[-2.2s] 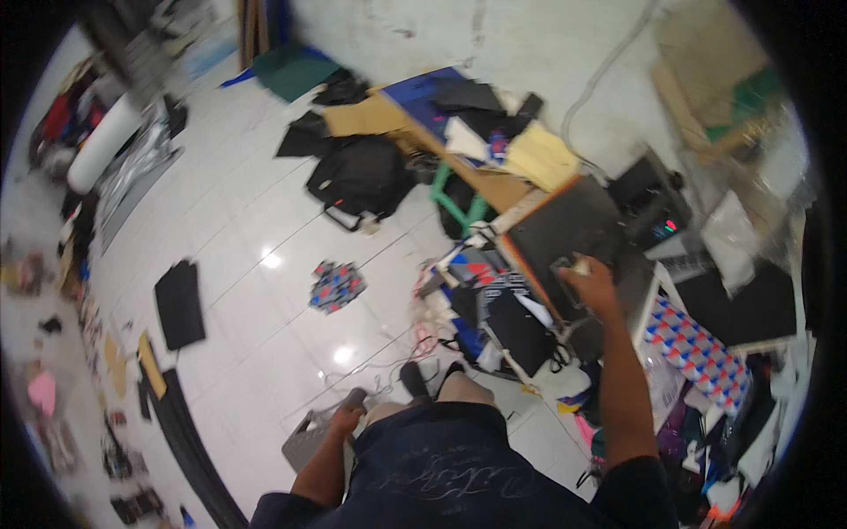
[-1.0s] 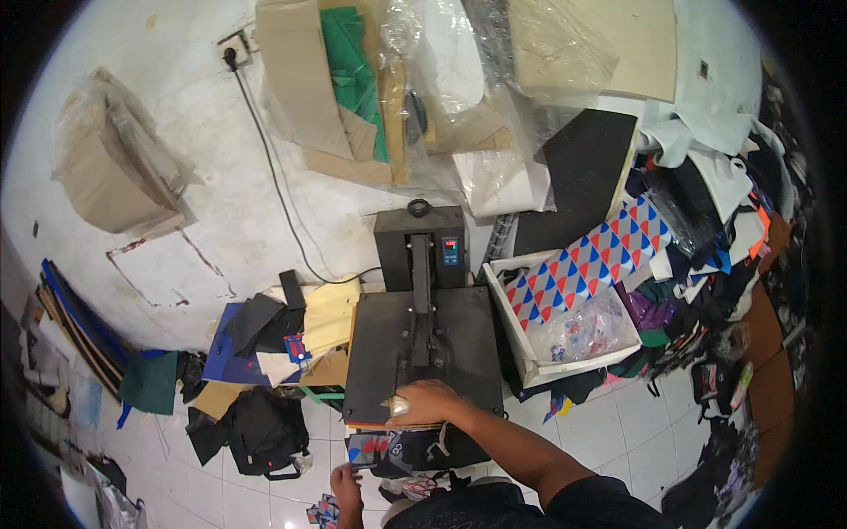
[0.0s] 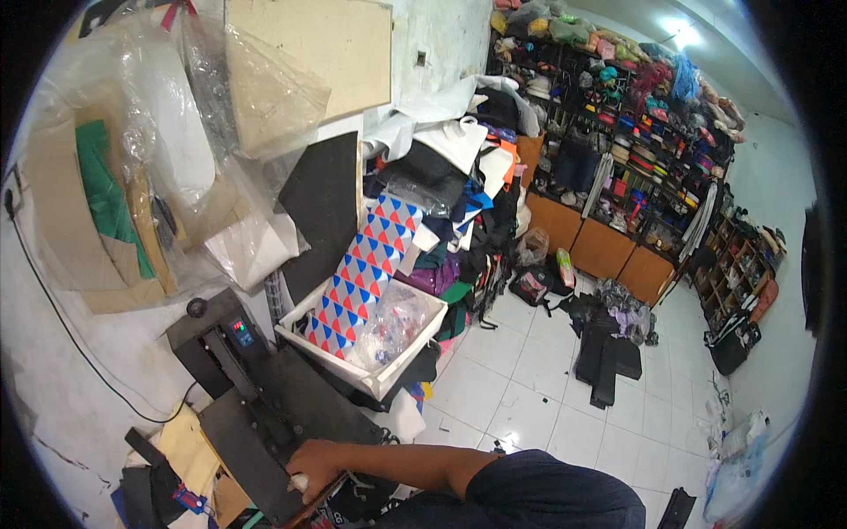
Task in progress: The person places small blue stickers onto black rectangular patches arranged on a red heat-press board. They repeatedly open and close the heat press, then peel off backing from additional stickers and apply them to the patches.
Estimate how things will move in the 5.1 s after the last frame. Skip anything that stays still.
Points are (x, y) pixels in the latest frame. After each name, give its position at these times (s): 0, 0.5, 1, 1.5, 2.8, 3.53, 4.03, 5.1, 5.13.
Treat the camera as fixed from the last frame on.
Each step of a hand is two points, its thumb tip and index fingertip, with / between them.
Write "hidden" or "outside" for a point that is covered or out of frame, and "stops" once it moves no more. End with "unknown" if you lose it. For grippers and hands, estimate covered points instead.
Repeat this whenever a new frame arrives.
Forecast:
dark gray heat press lid with handle: (281, 430) (281, 430) (281, 430) (281, 430) (246, 397) stops
gray patch with red and blue print: hidden hidden hidden hidden (275, 490) (275, 490) (275, 490) (279, 468) (283, 462)
left hand: (279, 515)/(283, 512) (283, 522)/(282, 510) (293, 509)/(299, 503) (292, 508)/(297, 504) outside outside (278, 501)/(258, 505) (282, 482)/(277, 486) (284, 478)/(280, 483)
right hand: (314, 500)/(299, 476) (312, 506)/(313, 481) (330, 481)/(323, 476) (328, 477)/(319, 453) (135, 250)/(120, 218) (342, 439)/(339, 431) (338, 419)/(333, 402) stops

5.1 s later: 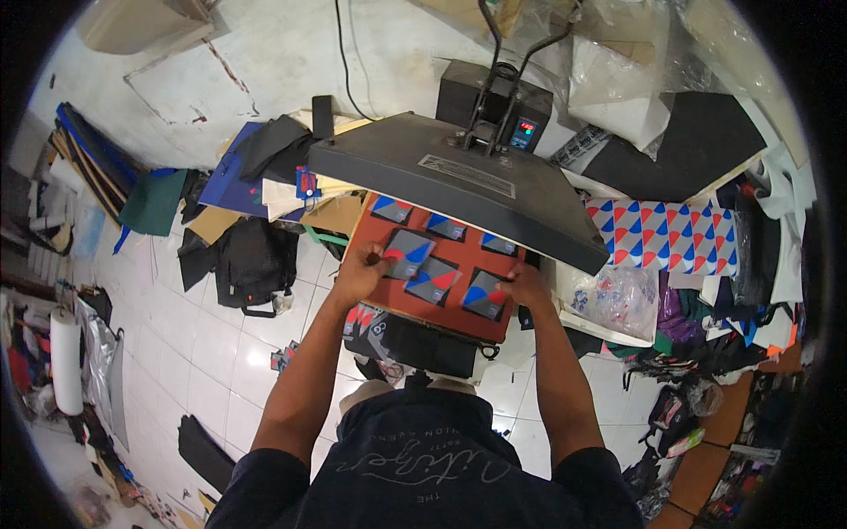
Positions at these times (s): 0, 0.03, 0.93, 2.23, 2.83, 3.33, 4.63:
gray patch with red and blue print: (408, 254) (417, 255) (440, 271) hidden hidden hidden hidden
gray patch with red and blue print: (487, 294) (488, 294) (493, 283) (410, 301) hidden hidden hidden
gray patch with red and blue print: (499, 243) (499, 243) (499, 243) hidden (391, 305) (394, 307) hidden
gray patch with red and blue print: (446, 226) (446, 226) (446, 226) (446, 226) (446, 226) (449, 212) (401, 306)
left hand: (392, 263)/(385, 261) (399, 264)/(391, 262) (432, 280)/(418, 268) (400, 306)/(394, 294) (380, 305)/(387, 300) (386, 312)/(384, 306) (383, 309)/(391, 308)
right hand: (500, 287)/(513, 277) (501, 287)/(513, 276) (510, 267)/(514, 263) (494, 236)/(491, 229) (431, 249)/(429, 238) (443, 231)/(439, 223) (395, 225)/(394, 221)

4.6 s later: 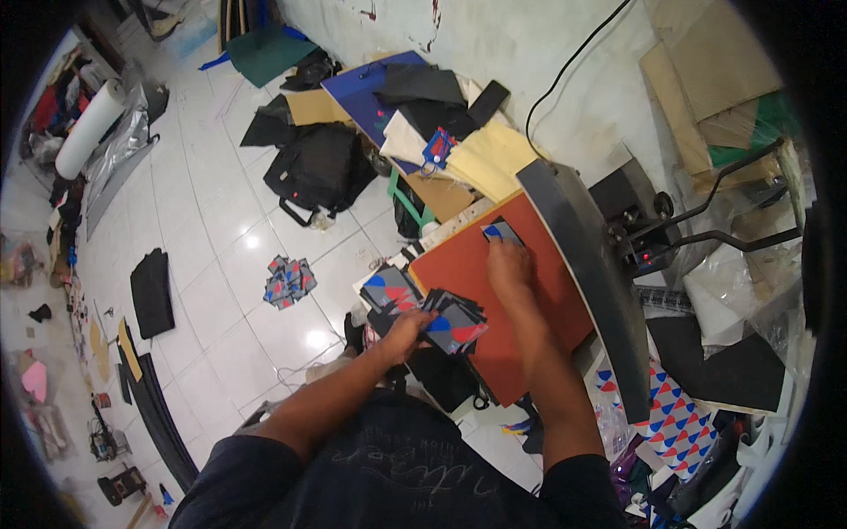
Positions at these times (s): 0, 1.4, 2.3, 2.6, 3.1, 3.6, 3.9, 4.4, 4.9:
left hand: (434, 312)/(439, 315) (243, 327)/(233, 327) (262, 291)/(262, 288) (291, 298)/(290, 301) (318, 345)/(316, 343) (316, 366)/(309, 360) (306, 377)/(300, 372) (269, 317)/(267, 315) (272, 311)/(270, 309)
right hand: (498, 253)/(499, 248) (358, 347)/(364, 342) (387, 440)/(391, 445) (416, 439)/(417, 440) (596, 451)/(590, 449) (547, 424)/(546, 422) (421, 409)/(428, 400) (413, 373)/(429, 360) (432, 373)/(438, 369)

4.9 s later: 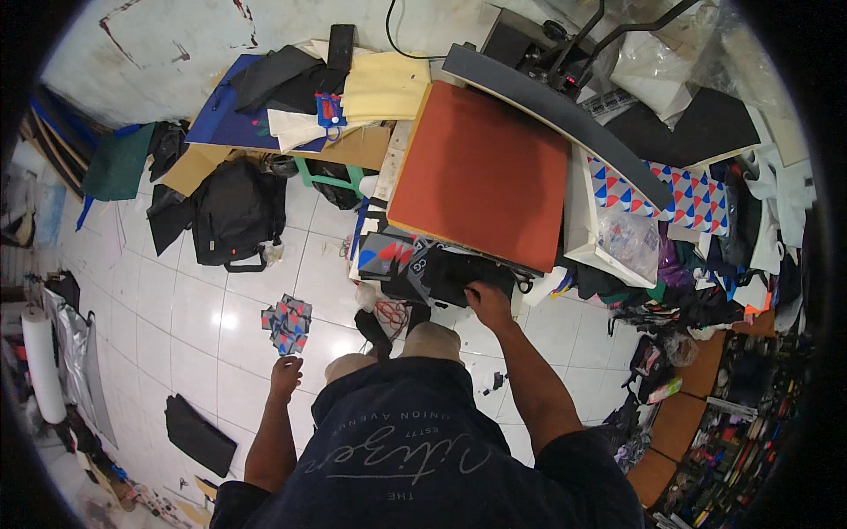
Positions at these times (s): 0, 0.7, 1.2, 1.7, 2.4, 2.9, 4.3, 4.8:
black rectangular patch: hidden (443, 280) (449, 279) (439, 211) (432, 194) stops
black rectangular patch: hidden hidden hidden (386, 280) (377, 289) (413, 278) (481, 210) (478, 211)
black rectangular patch: hidden hidden hidden hidden hidden hidden (423, 266) (406, 254)
left hand: (301, 359)/(298, 359) (436, 273)/(451, 268) (427, 283)/(425, 271) (378, 286)/(374, 277) (372, 293)/(369, 284) (404, 278)/(401, 269) (425, 268)/(419, 236) (404, 246)/(419, 207)
right hand: (469, 294)/(471, 287) (468, 320)/(471, 304) (460, 282)/(459, 284) (453, 216)/(457, 229) (442, 200)/(455, 196) (433, 272)/(438, 264) (494, 224)/(494, 208) (492, 223)/(491, 210)

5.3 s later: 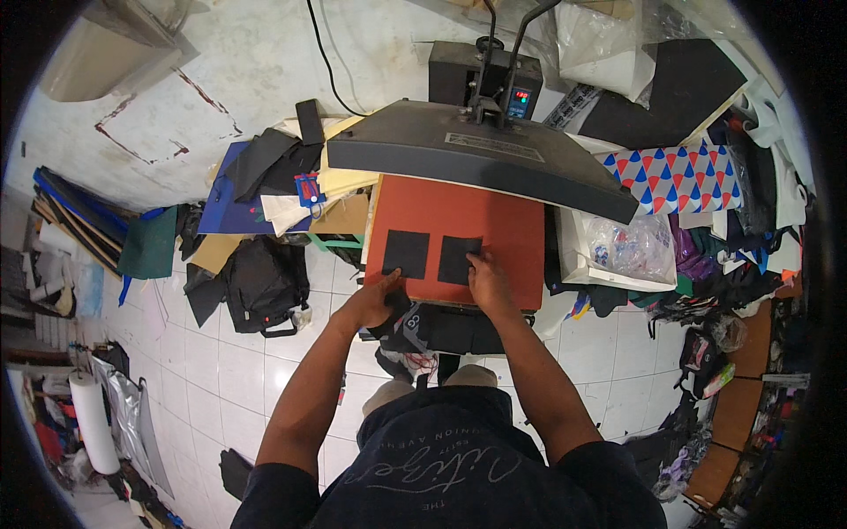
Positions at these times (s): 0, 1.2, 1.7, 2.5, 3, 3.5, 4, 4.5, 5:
black rectangular patch: (392, 315) (442, 329) (517, 260) (518, 268) stops
black rectangular patch: hidden hidden (419, 346) (412, 355) (413, 356) (425, 336) (409, 223) (419, 195) (413, 198)
black rectangular patch: hidden hidden hidden hidden hidden (388, 332) (350, 351) (331, 380) (323, 374)
left hand: (387, 306)/(398, 269) (426, 329)/(424, 319) (415, 341)/(416, 334) (408, 352)/(409, 346) (410, 352)/(411, 347) (411, 340)/(407, 327) (351, 348)/(350, 342) (329, 378)/(329, 374) (324, 371)/(324, 366)
right hand: (472, 269)/(471, 256) (449, 334)/(456, 335) (533, 282)/(531, 256) (525, 272)/(529, 256) (526, 273)/(535, 257) (448, 327)/(453, 314) (440, 219)/(436, 220) (438, 193)/(438, 184) (431, 195)/(434, 182)

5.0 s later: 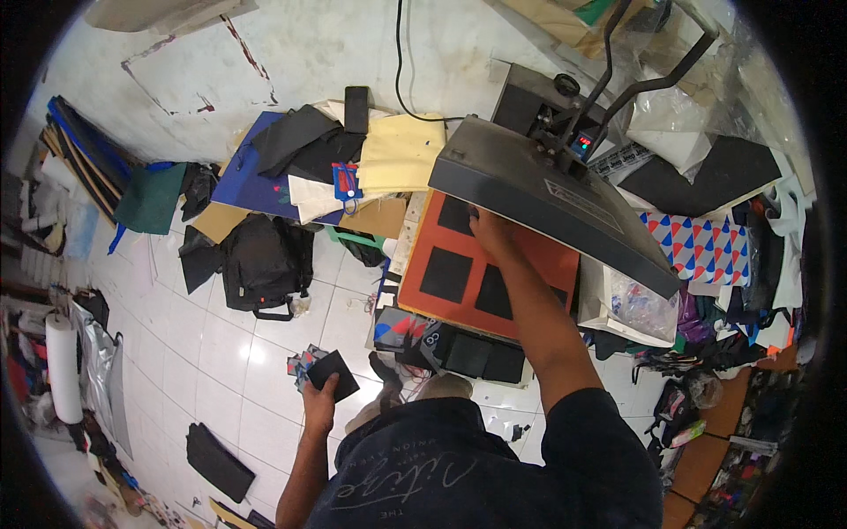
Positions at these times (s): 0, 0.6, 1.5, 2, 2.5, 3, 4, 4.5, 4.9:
black rectangular patch: (332, 377) (374, 355) (506, 228) (501, 229) (507, 232) (519, 234) stops
small stack of black patches: hidden hidden hidden hidden hidden (477, 355) (470, 352) (462, 362) (458, 362)
left hand: (336, 376)/(334, 369) (370, 354)/(373, 348) (352, 440)/(350, 437) (347, 434)/(345, 432) (350, 437)/(349, 436) (355, 432)/(353, 430) (396, 395)/(396, 390) (461, 369)/(459, 357) (440, 365)/(440, 353)
right hand: (475, 215)/(480, 203) (422, 328)/(422, 315) (517, 231)/(523, 236) (516, 229)/(524, 228) (521, 226)/(530, 222) (490, 380)/(494, 371) (484, 359)/(483, 360) (482, 361)/(487, 360) (490, 353)/(501, 362)

